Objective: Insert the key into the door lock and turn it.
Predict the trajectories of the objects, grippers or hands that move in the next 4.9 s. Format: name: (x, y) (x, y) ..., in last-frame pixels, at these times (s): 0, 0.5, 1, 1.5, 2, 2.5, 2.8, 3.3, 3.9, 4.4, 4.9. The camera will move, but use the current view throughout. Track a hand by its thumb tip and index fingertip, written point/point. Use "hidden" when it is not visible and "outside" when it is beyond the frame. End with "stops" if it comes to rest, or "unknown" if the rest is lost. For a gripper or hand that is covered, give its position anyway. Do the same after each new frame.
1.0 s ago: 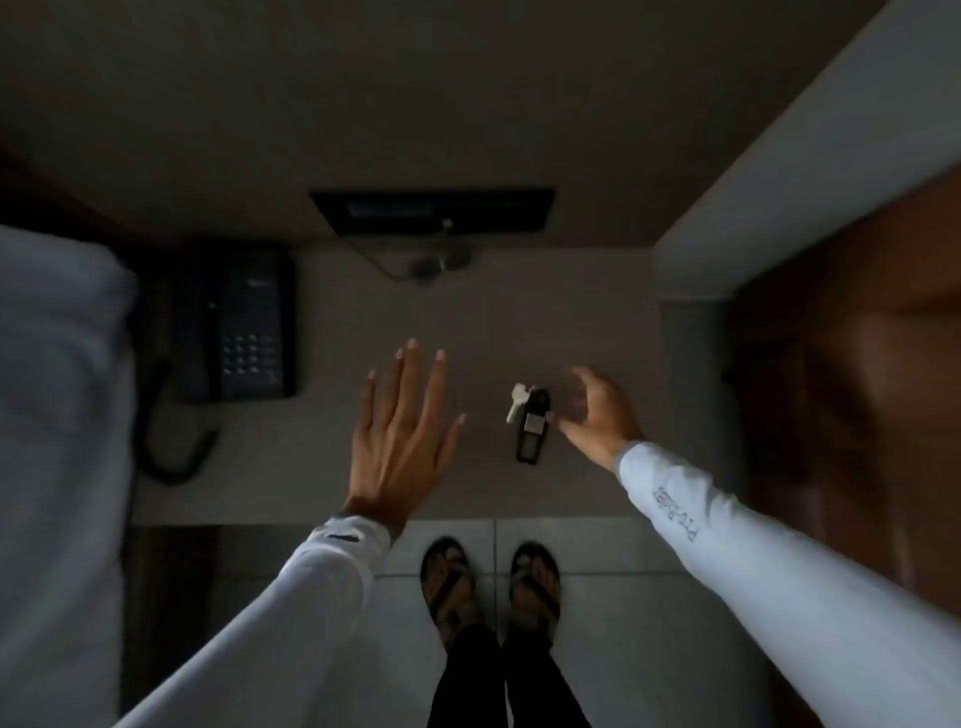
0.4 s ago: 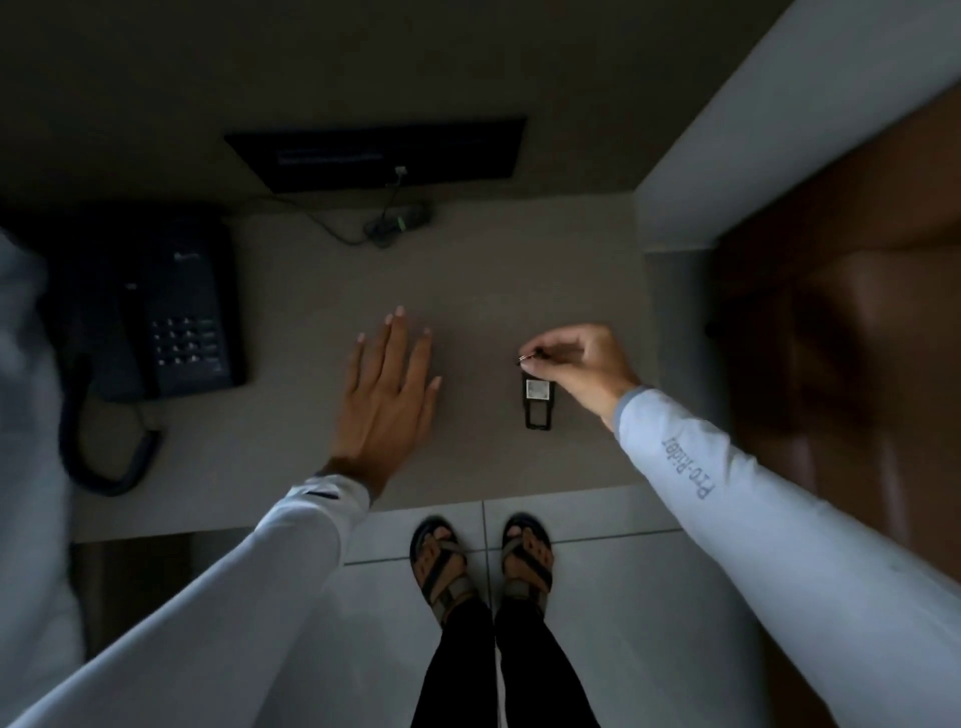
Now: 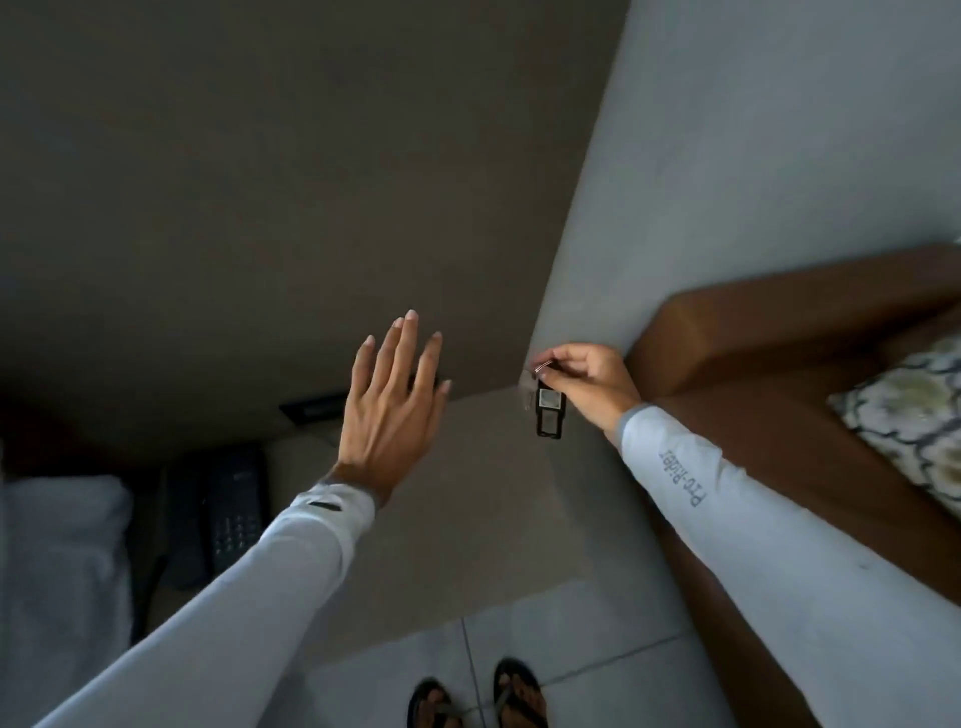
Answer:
right hand: (541, 382)/(531, 371) outside unknown

